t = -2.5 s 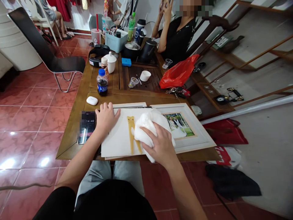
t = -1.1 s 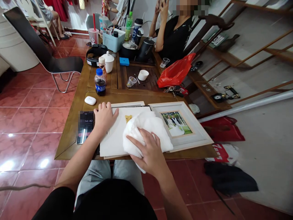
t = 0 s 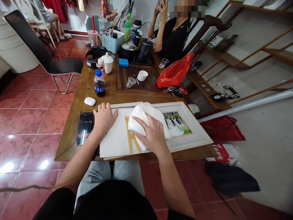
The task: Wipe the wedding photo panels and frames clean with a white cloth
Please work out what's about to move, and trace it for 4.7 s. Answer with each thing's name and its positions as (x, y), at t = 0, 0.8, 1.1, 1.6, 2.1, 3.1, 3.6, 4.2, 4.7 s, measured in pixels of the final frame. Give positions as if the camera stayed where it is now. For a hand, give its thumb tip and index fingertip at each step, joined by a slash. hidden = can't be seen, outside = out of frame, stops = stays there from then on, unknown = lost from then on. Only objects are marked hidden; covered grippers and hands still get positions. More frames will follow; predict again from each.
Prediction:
white cloth: (147, 123) (149, 134) (124, 134) (146, 138) (129, 135) (139, 134) (138, 133) (150, 128) (147, 116)
right hand: (134, 130)/(134, 118) (136, 146)/(133, 133) (107, 161)/(105, 143) (131, 152)/(130, 137) (111, 159)/(110, 142) (120, 147)/(120, 133) (121, 144)/(120, 131) (135, 134)/(136, 123) (136, 122)/(137, 111)

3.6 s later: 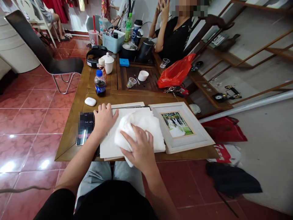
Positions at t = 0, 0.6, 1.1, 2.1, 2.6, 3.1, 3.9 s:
white cloth: (138, 133) (150, 129) (148, 116) (147, 115) (153, 135) (146, 114) (150, 125)
right hand: (121, 145)/(121, 132) (136, 135)/(136, 124) (137, 123)/(137, 112) (136, 121)/(135, 110) (142, 147)/(140, 134) (135, 120)/(134, 110) (141, 134)/(138, 123)

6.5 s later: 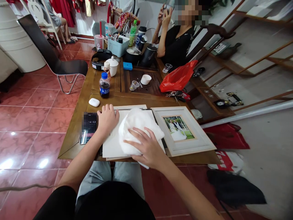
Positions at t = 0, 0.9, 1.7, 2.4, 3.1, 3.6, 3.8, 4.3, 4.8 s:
white cloth: (139, 132) (133, 138) (129, 140) (128, 143) (153, 143) (150, 123) (148, 117) (154, 134) (146, 135)
right hand: (128, 155)/(124, 140) (118, 165)/(115, 149) (112, 166)/(110, 149) (107, 173)/(107, 153) (139, 157)/(137, 144) (138, 130)/(138, 119) (136, 121)/(136, 112) (142, 143)/(141, 130) (129, 147)/(127, 133)

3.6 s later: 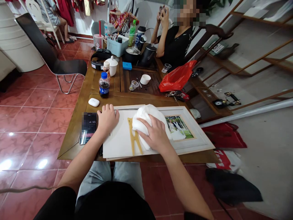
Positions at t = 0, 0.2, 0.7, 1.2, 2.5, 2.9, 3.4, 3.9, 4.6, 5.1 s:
white cloth: (150, 123) (148, 117) (154, 134) (146, 136) (149, 127) (147, 117) (152, 129) (160, 144) (192, 122) (197, 128)
left hand: (116, 110)/(113, 111) (116, 110)/(113, 111) (117, 110)/(113, 111) (116, 110)/(112, 111) (116, 110)/(113, 111) (116, 110)/(113, 111) (117, 110)/(112, 111) (117, 110)/(115, 109) (108, 133)/(102, 123) (108, 133)/(103, 123)
right hand: (138, 130)/(138, 119) (136, 122)/(136, 112) (142, 143)/(141, 130) (129, 148)/(127, 133) (135, 135)/(134, 123) (134, 123)/(134, 112) (139, 138)/(140, 125) (146, 158)/(143, 144) (177, 129)/(179, 119) (169, 133)/(170, 123)

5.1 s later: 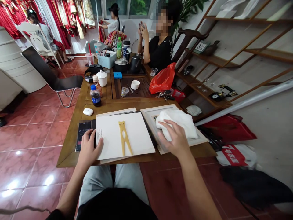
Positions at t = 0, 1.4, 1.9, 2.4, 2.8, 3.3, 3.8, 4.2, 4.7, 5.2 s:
white cloth: (177, 123) (175, 125) (175, 125) (182, 123) (179, 119) (126, 93) (115, 117) (126, 131) (125, 135) (124, 136)
white wedding photo panel with yellow stand: (123, 135) (125, 137) (162, 139) outside (242, 146) (200, 119) (176, 117) (169, 123) stops
left hand: (101, 139)/(97, 130) (99, 142)/(93, 130) (124, 137)/(122, 119) (176, 123)/(183, 107) (170, 124)/(177, 117) (125, 111)/(127, 98) (113, 134)/(113, 121) (120, 145)/(125, 130) (125, 138)/(127, 127) (112, 135)/(114, 126)
right hand: (158, 132)/(157, 122) (150, 141)/(153, 131) (179, 162)/(180, 147) (292, 213)/outside unknown

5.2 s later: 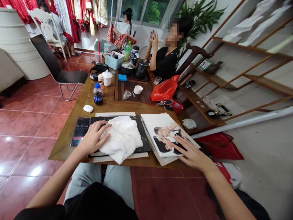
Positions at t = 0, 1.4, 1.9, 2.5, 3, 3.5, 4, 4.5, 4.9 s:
white cloth: (120, 137) (120, 137) (120, 137) (120, 137) (122, 138) (125, 137) (134, 140) (119, 143) (141, 143)
left hand: (109, 134)/(112, 127) (106, 122)/(109, 115) (110, 118)/(113, 113) (109, 114)/(113, 113) (112, 120)/(113, 118) stops
right hand: (177, 152)/(170, 143) (176, 157)/(160, 132) unknown

